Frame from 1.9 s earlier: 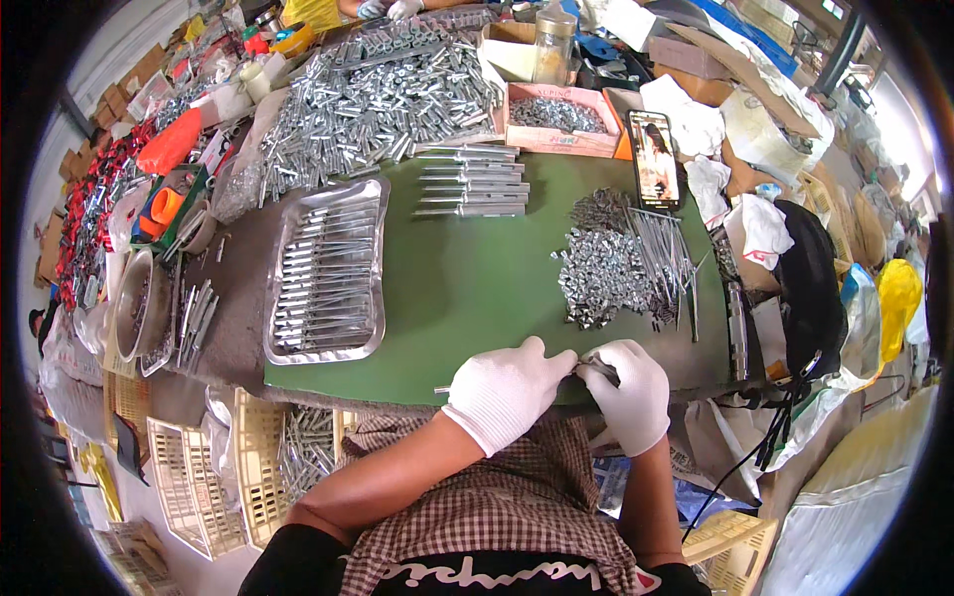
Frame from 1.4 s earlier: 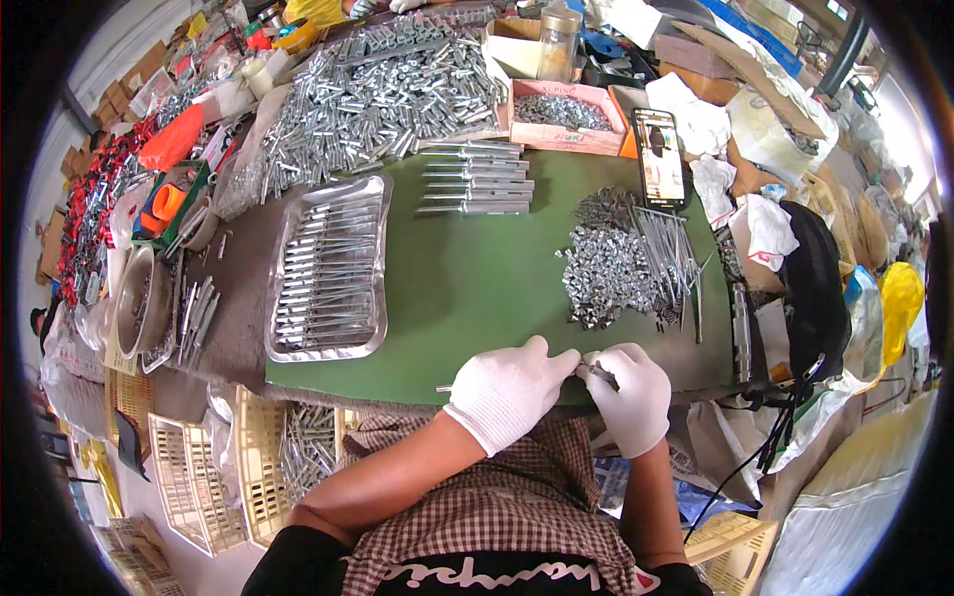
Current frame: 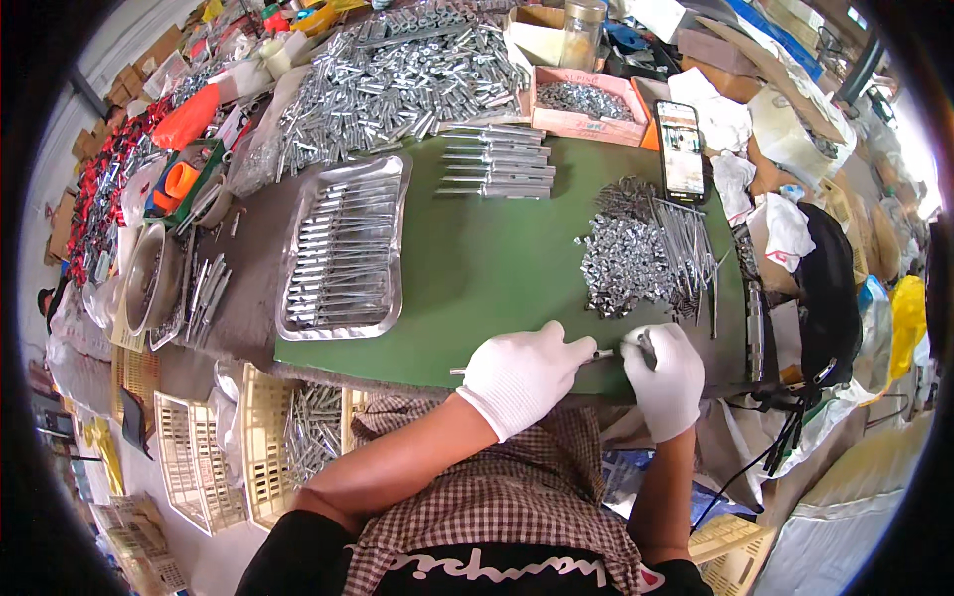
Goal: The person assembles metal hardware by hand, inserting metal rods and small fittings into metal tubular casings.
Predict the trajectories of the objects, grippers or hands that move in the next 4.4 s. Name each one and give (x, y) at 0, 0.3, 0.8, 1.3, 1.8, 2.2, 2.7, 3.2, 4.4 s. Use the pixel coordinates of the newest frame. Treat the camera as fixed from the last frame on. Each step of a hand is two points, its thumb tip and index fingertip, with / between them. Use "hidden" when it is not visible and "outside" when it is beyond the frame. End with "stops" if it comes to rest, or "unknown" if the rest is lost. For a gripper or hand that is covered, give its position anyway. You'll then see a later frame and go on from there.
metal tubular casing with rod: (532, 362) (533, 364) (534, 364) (533, 365) (322, 422) hidden hidden hidden hidden
metal tubular casing with rod: (501, 191) (501, 191) (501, 191) (501, 191) (501, 191) (504, 191) (496, 212) (541, 333) (531, 354)
small metal hand tool: (645, 347) (623, 365) (630, 350) (629, 354) (664, 350) (653, 332) (660, 332) (637, 340) (682, 286)
left hand: (569, 364)/(578, 351) (569, 366)/(580, 351) (561, 367)/(588, 342) (567, 369)/(582, 350) (341, 426)/(332, 406) (519, 232)/(524, 207) (525, 214)/(513, 200) (572, 354)/(570, 336) (561, 351)/(572, 345)
right hand: (629, 349)/(633, 342) (609, 362)/(612, 353) (607, 351)/(612, 335) (651, 319)/(624, 359) (682, 324)/(663, 318) (650, 318)/(630, 317) (643, 325)/(625, 325) (627, 334)/(608, 323) (671, 284)/(673, 280)

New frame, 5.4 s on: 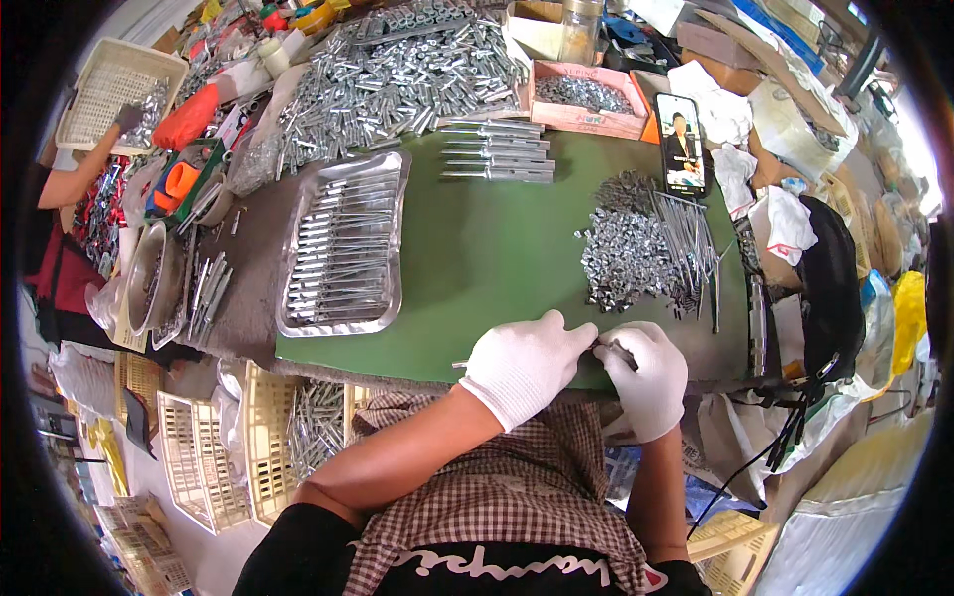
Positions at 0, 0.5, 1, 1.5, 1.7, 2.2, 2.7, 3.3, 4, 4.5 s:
metal tubular casing with rod: (534, 353) (536, 355) (536, 355) (534, 359) (534, 361) (534, 355) (552, 362) hidden hidden hidden
metal tubular casing with rod: (504, 176) (504, 176) (504, 176) (504, 176) (504, 176) (504, 176) (504, 176) (504, 176) (524, 219) (496, 309)
small metal hand tool: (623, 353) (655, 319) (642, 327) (617, 350) (621, 349) (659, 321) (652, 344) (645, 335) (656, 321) (624, 333)
left hand: (568, 354)/(580, 338) (568, 358)/(579, 342) (569, 356)/(581, 339) (568, 361)/(581, 344) (565, 362)/(583, 345) (568, 358)/(590, 339) (580, 356)/(577, 357) (355, 367)/(350, 338) (544, 230)/(544, 215) (543, 331)/(541, 314)
right hand: (603, 351)/(610, 341) (637, 313)/(646, 314) (636, 326)/(643, 320) (608, 350)/(611, 343) (604, 355)/(612, 346) (698, 291)/(654, 322) (660, 318)/(641, 352) (652, 306)/(628, 300) (644, 314)/(625, 296) (612, 328)/(591, 322)

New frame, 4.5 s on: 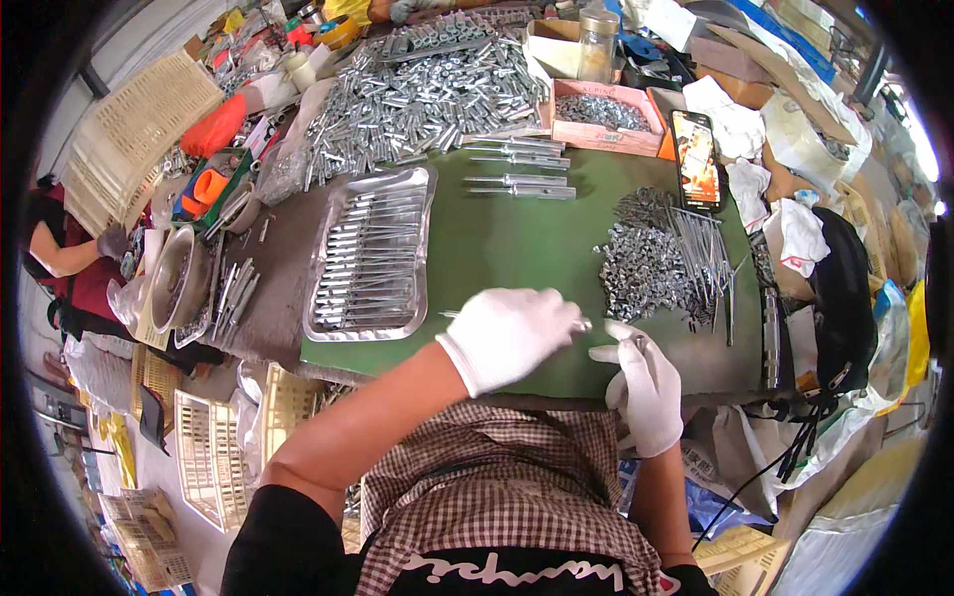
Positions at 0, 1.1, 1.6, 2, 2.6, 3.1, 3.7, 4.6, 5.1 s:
metal tubular casing with rod: (519, 319) (542, 364) (545, 367) (546, 368) (548, 365) (548, 366) (560, 375) stops
small metal hand tool: (641, 344) (684, 326) (694, 253) (642, 229) (687, 305) (597, 298) (654, 370) (646, 312) (685, 327)
left hand: (563, 342)/(562, 325) (575, 369)/(592, 361) (575, 371)/(592, 356) (578, 368)/(592, 360) (580, 365)/(593, 358) (580, 365)/(594, 357) (597, 373)/(610, 360) stops
right hand: (630, 339)/(610, 334) (669, 327)/(664, 325) (686, 255)/(691, 248) (640, 238)/(648, 233) (673, 308)/(680, 297) (595, 305)/(605, 298) (636, 366)/(643, 359) (643, 309)/(648, 300) (670, 325)/(679, 317)

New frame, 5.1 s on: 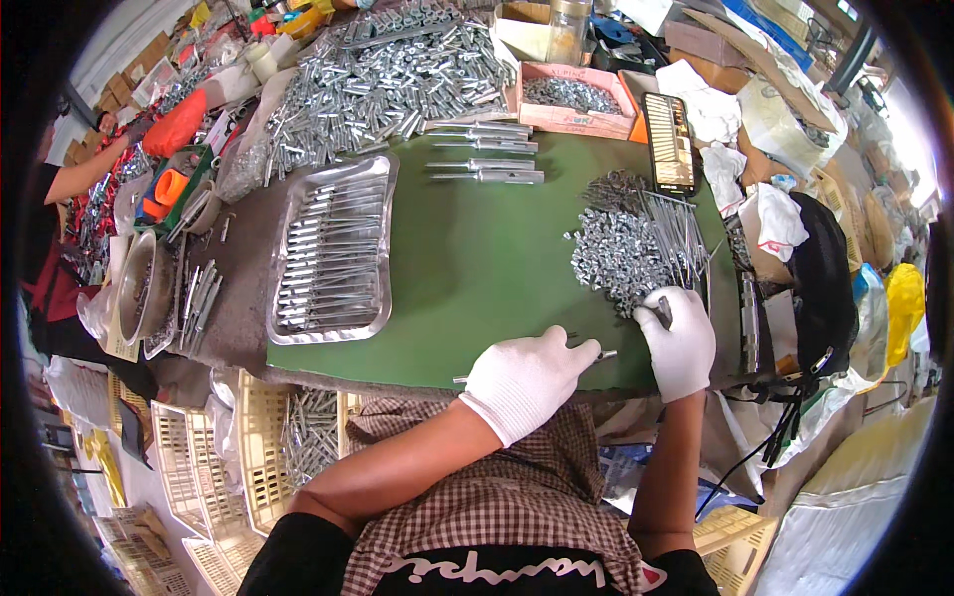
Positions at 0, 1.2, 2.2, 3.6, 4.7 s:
bunch of metal casings with rods: (490, 153) (490, 153) (490, 153) (493, 163) (490, 218)
small metal hand tool: (660, 313) (621, 366) (629, 363) (566, 175) (673, 266)
left hand: (566, 367)/(582, 352) (561, 375)/(577, 358) (559, 373)/(577, 354) (514, 140)/(500, 137) (521, 199)/(505, 176)
right hand: (645, 312)/(654, 303) (595, 369)/(607, 365) (650, 322)/(635, 366) (565, 186)/(570, 177) (661, 266)/(659, 259)

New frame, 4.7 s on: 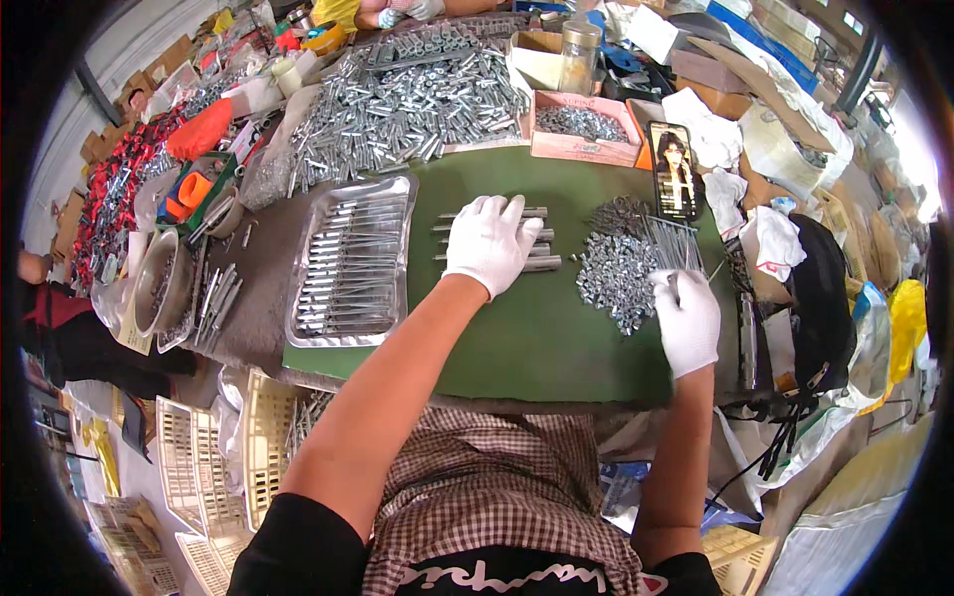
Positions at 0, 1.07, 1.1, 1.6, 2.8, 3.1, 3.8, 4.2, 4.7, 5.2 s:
small metal hand tool: (672, 288) (630, 193) (636, 195) (668, 261) (657, 282) (665, 289) (667, 285) (666, 280) (665, 279) (681, 273)
left hand: (531, 223)/(516, 200) (544, 210)/(529, 196) (542, 210)/(528, 198) (616, 256)/(611, 241) (631, 263)/(623, 263) (624, 269)/(617, 267) (629, 261)/(624, 260) (629, 261)/(623, 258) (636, 266)/(624, 266) (646, 267)/(646, 259)
right hand: (661, 288)/(659, 280) (626, 204)/(630, 200) (630, 205)/(635, 202) (646, 267)/(647, 265) (645, 281)/(655, 282) (650, 288)/(661, 291) (649, 282)/(661, 289) (652, 284)/(661, 285) (651, 283)/(657, 278) (665, 274)/(669, 270)

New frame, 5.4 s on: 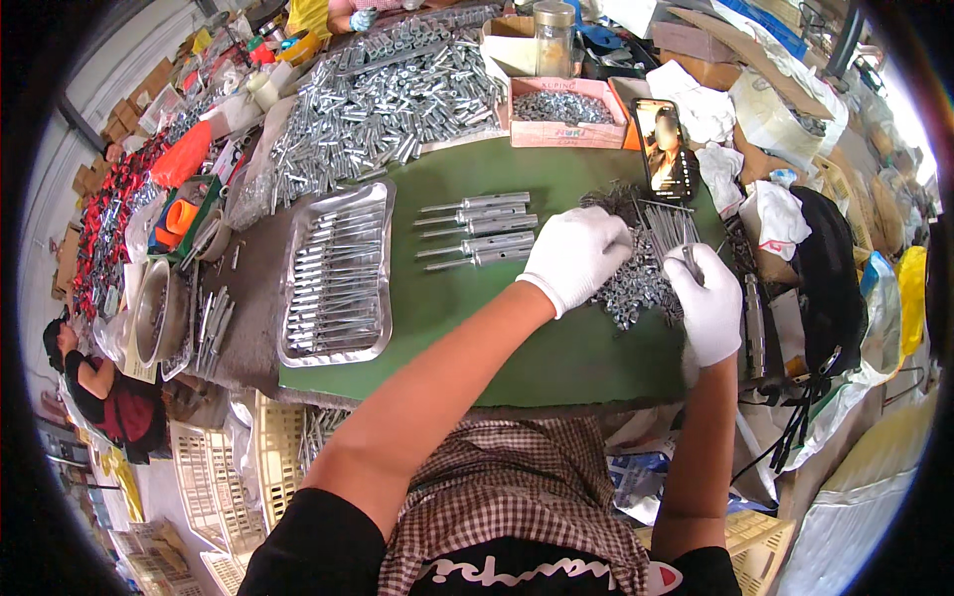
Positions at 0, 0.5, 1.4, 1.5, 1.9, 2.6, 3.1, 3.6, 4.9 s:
small metal hand tool: (692, 264) (693, 266) (672, 309) (672, 307) (666, 317) (673, 335) (688, 311) (654, 216) (642, 233)
left hand: (624, 252)/(618, 249) (652, 273)/(644, 257) (649, 312)/(651, 297) (646, 309)/(646, 299) (634, 299)/(629, 298) (603, 223)/(600, 217) (608, 217)/(604, 215) (620, 227)/(616, 220) (618, 229)/(625, 219)
right hand: (670, 263)/(673, 259) (668, 270)/(665, 264) (665, 303)/(659, 312) (663, 304)/(657, 314) (652, 315)/(657, 313) (661, 323)/(664, 318) (673, 299)/(673, 295) (631, 225)/(628, 221) (626, 244)/(639, 243)

